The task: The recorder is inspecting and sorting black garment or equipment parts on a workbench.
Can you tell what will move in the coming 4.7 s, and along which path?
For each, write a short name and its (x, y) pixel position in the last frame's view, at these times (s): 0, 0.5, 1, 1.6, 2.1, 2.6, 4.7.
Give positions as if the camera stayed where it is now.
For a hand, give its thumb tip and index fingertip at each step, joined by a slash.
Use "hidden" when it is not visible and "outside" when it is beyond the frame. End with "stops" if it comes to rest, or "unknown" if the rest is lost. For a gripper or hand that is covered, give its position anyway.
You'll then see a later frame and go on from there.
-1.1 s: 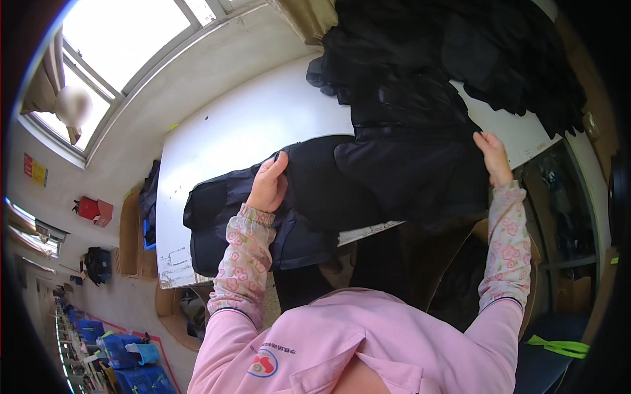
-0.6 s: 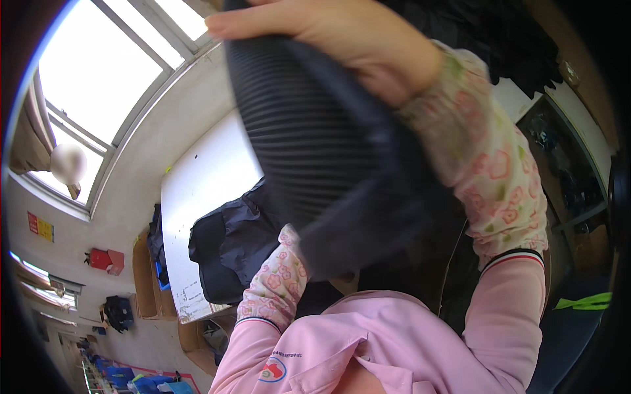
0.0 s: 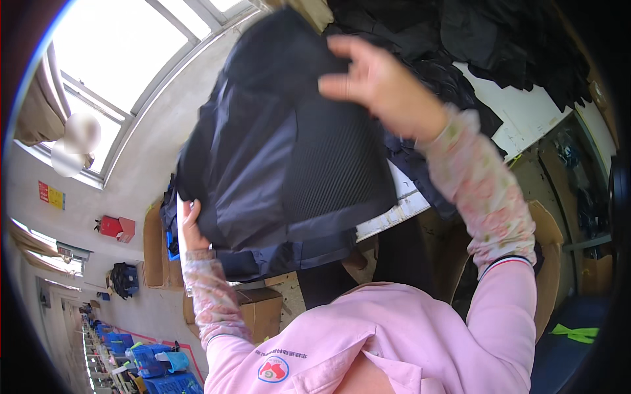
black fabric panel with ribbed section: (281, 148) (272, 211) (268, 214) stops
black fabric panel: (412, 94) (412, 94) (425, 129) (450, 111) (430, 143) (404, 146) (380, 230)
left hand: (203, 200)/(201, 186) (302, 231)/(287, 202) (340, 246)/(331, 214) (370, 191)/(341, 135) (411, 211)/(418, 170) (352, 139)/(356, 131) (396, 142)/(397, 130)
right hand: (324, 94)/(320, 63) (328, 196)/(338, 173) (412, 130)/(409, 119) (440, 53)/(435, 40) (425, 94)/(418, 91) (367, 195)/(383, 154) (405, 157)/(408, 129)

